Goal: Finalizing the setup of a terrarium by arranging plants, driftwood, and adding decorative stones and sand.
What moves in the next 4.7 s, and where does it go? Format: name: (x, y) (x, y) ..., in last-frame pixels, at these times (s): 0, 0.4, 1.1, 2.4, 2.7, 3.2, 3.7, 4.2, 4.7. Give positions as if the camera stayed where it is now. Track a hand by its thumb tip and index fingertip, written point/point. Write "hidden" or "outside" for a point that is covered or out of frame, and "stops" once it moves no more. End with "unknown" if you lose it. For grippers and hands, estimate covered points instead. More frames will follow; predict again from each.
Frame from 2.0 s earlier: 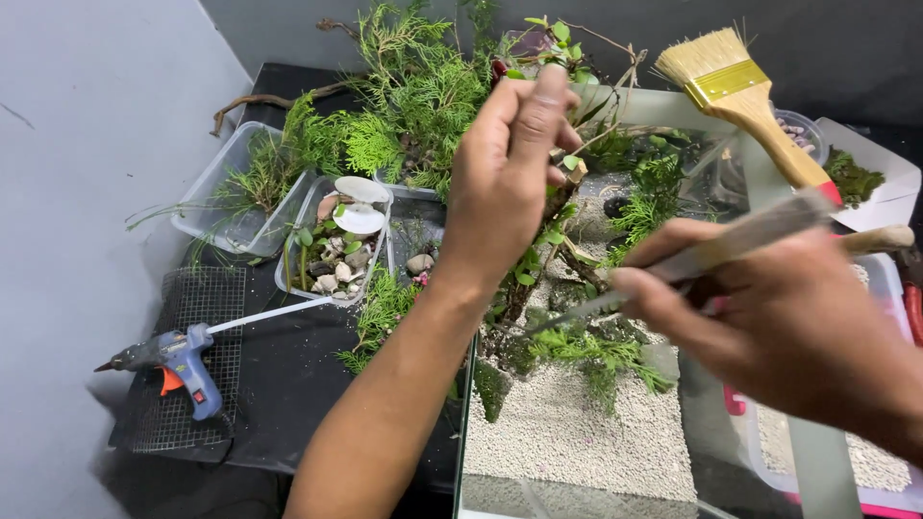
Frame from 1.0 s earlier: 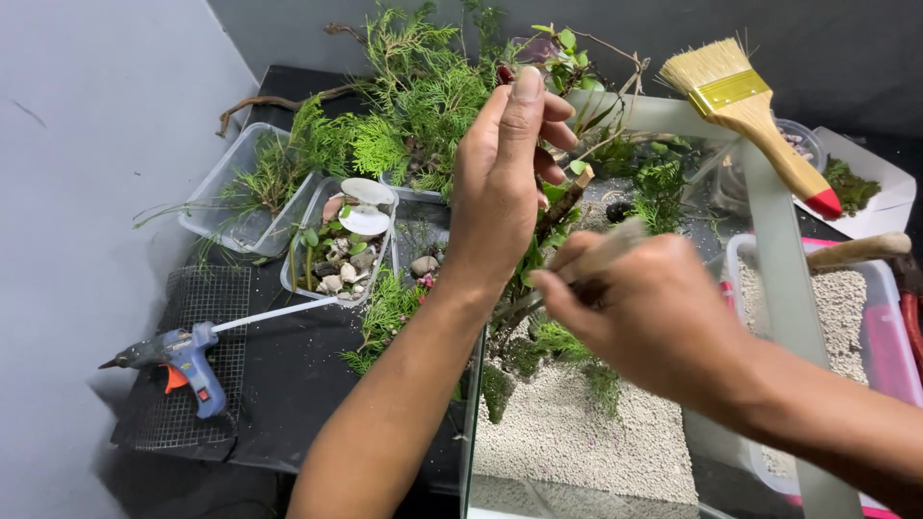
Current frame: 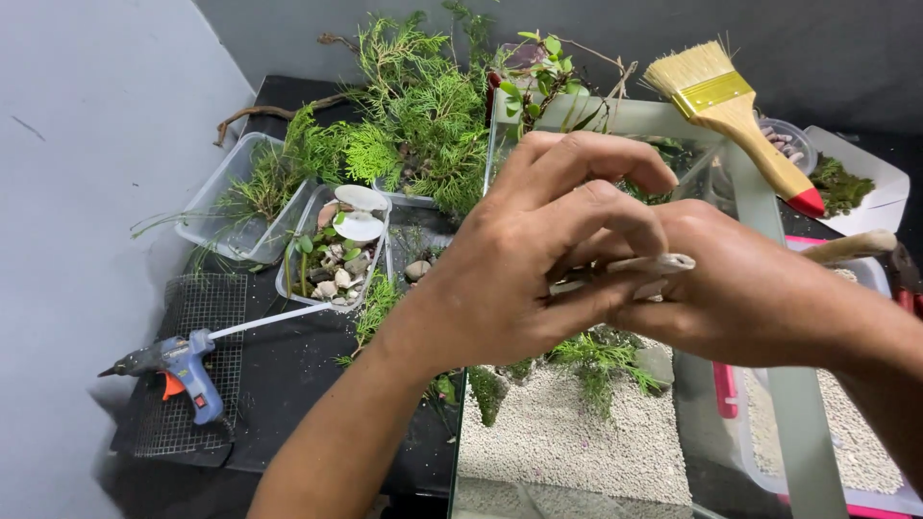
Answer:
long metal tweezers: (617, 272) (559, 348) (513, 377) (491, 371) (494, 358) (494, 341) (490, 365) (496, 378) (560, 383)
left hand: (640, 280)/(653, 238) (609, 191)/(616, 138) (586, 150)/(604, 147) (568, 128)/(588, 137) stops
right hand: (588, 306)/(571, 293) (631, 341)/(529, 332) (522, 426)/(551, 420) (502, 422)/(526, 423) (491, 418)/(523, 415) (506, 391)/(527, 392) (495, 418)/(525, 419) (494, 436)/(515, 421) (624, 451)/(579, 406)

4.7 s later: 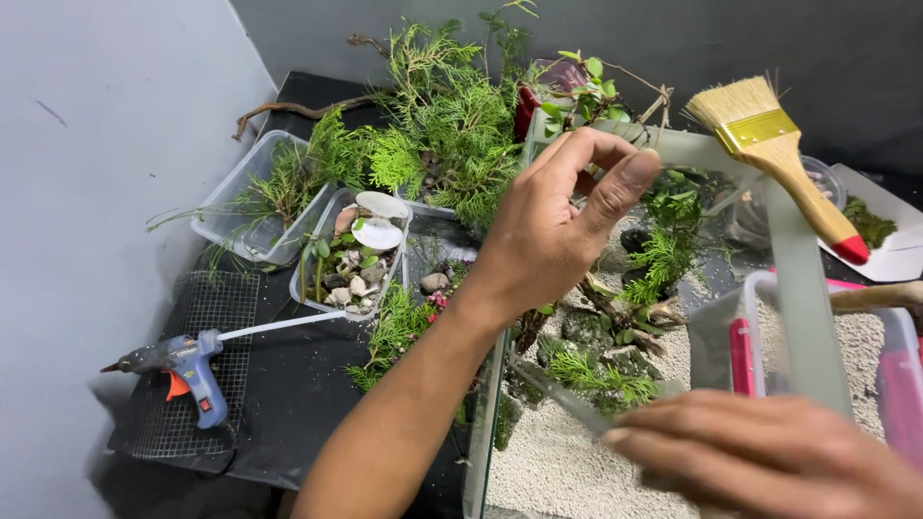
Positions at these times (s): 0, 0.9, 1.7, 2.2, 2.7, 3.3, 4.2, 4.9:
long metal tweezers: (594, 421) (756, 397) (739, 442) outside outside outside hidden outside
left hand: (639, 175)/(639, 170) (659, 184)/(643, 181) (661, 186)/(647, 188) (669, 183)/(644, 185) (667, 183)/(640, 185) (610, 160)/(629, 169) (374, 328)/(448, 314) (386, 194)/(379, 168)
right hand: (663, 500)/(613, 447) (746, 405)/(754, 413) (724, 452)/(709, 438) outside outside (889, 368)/outside unknown

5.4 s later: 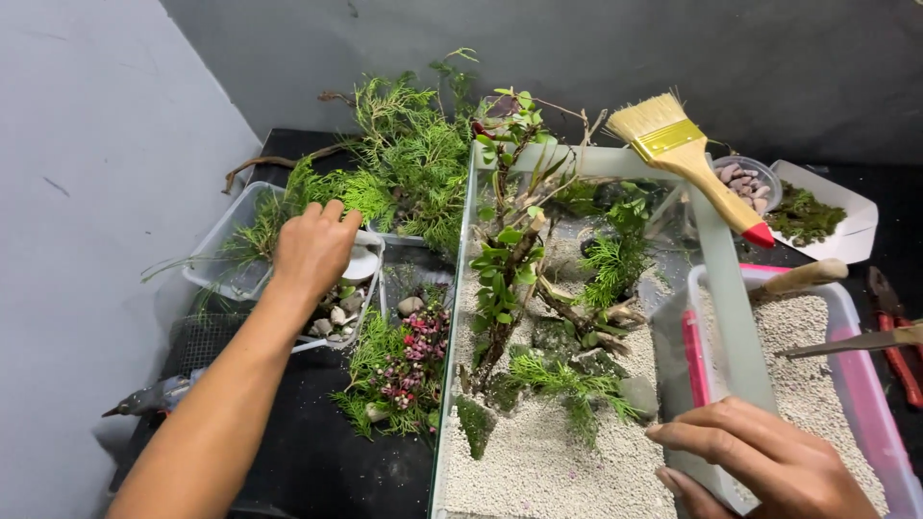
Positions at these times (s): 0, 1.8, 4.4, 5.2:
long metal tweezers: (870, 342) (880, 334) (796, 382) (783, 289)
white hinged clam shell: (362, 254) (328, 178) (599, 308) (612, 234)
left hand: (338, 219)/(344, 226) (268, 181)/(262, 183) (599, 256)/(588, 271) (581, 227)/(590, 199)
right hand: (660, 473)/(651, 438) (863, 359)/(911, 407) outside/(919, 423) (882, 372)/(856, 330)

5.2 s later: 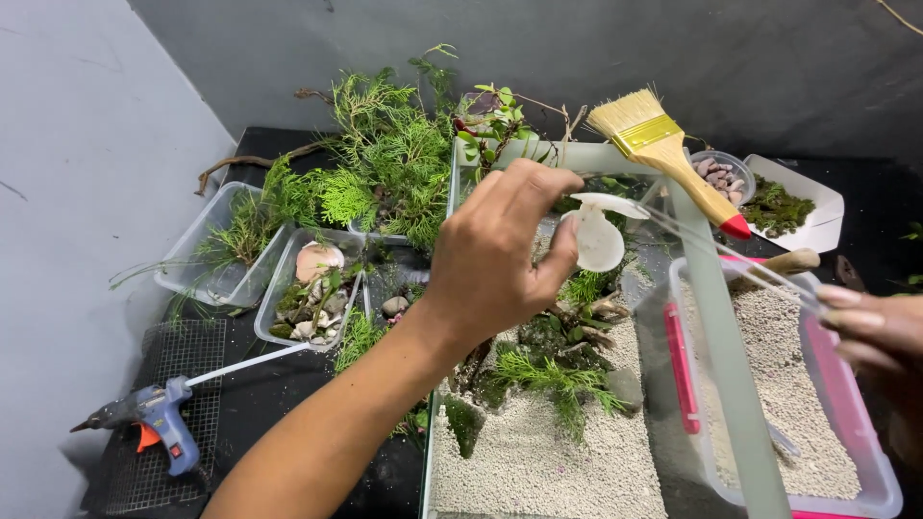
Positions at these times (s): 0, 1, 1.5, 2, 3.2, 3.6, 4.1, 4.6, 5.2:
long metal tweezers: (764, 280) (783, 251) (765, 247) (687, 238) (641, 253) (644, 253) (656, 264) (653, 264) (759, 216)
white hinged clam shell: (601, 228) (587, 212) (578, 222) (575, 227) hidden hidden hidden hidden hidden
left hand: (572, 221)/(581, 193) (550, 205)/(551, 178) (547, 204)/(551, 179) (547, 203)/(550, 179) (549, 205)/(550, 184) (550, 208)/(551, 187) (550, 209)/(552, 194) stops
right hand: (858, 356)/(833, 317) (804, 225)/(796, 228) (723, 210)/(728, 214) (647, 224)/(656, 217) (604, 258)/(600, 241) (604, 264)/(597, 240) (617, 275)/(607, 254) (615, 269)/(605, 253) (738, 226)/(713, 209)

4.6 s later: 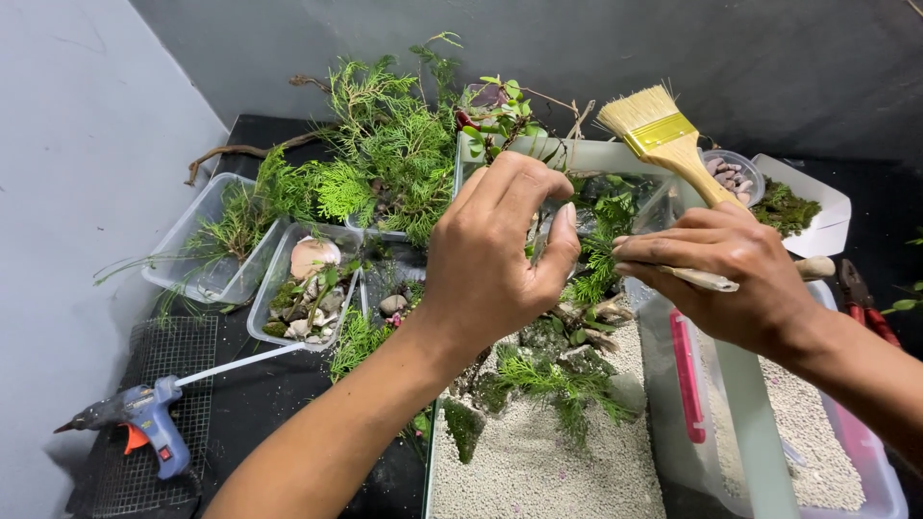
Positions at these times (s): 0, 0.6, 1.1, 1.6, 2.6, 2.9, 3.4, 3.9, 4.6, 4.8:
long metal tweezers: (666, 270) (784, 224) (781, 260) (683, 262) (643, 270) (657, 273) (662, 268) (683, 270) (625, 265) (633, 263)
left hand: (566, 214)/(567, 197) (563, 213)/(566, 200) (557, 210)/(560, 193) (552, 204)/(555, 190) stops
right hand: (626, 273)/(616, 256) (762, 234)/(733, 214) (758, 276)/(749, 222) (669, 275)/(649, 251) (639, 281)/(617, 254) (642, 275)/(622, 251) (647, 274)/(624, 250) (680, 278)/(655, 250) (608, 273)/(600, 255) (617, 268)/(608, 254)

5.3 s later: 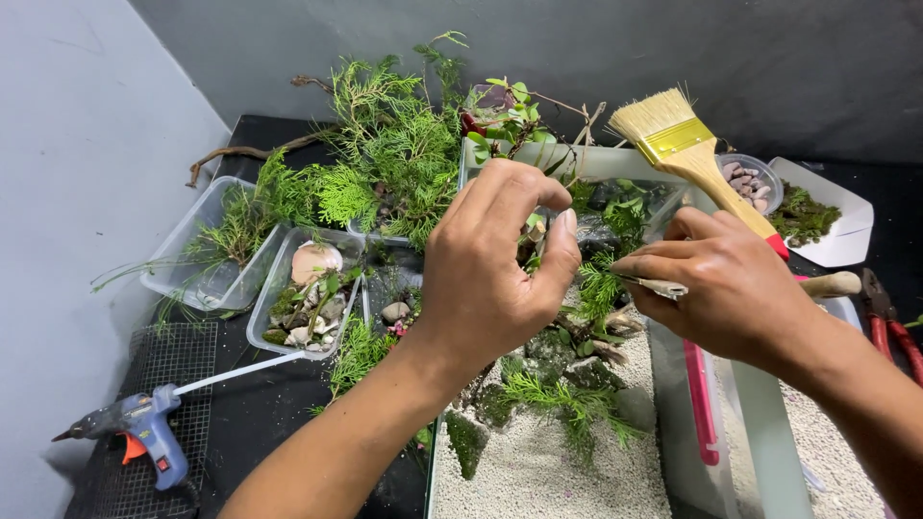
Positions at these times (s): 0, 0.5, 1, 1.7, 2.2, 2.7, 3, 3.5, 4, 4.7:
long metal tweezers: (639, 281) (633, 283) (631, 282) (620, 283) (637, 277) (637, 283) (633, 283) (630, 293) (627, 285) (648, 280)
right hand: (624, 291)/(613, 272) (620, 296)/(606, 271) (618, 298)/(604, 270) (608, 296)/(589, 267) (631, 293)/(613, 264) (625, 298)/(608, 270) (624, 300)/(606, 276) (626, 313)/(605, 281) (617, 302)/(599, 273) (633, 296)/(610, 265)

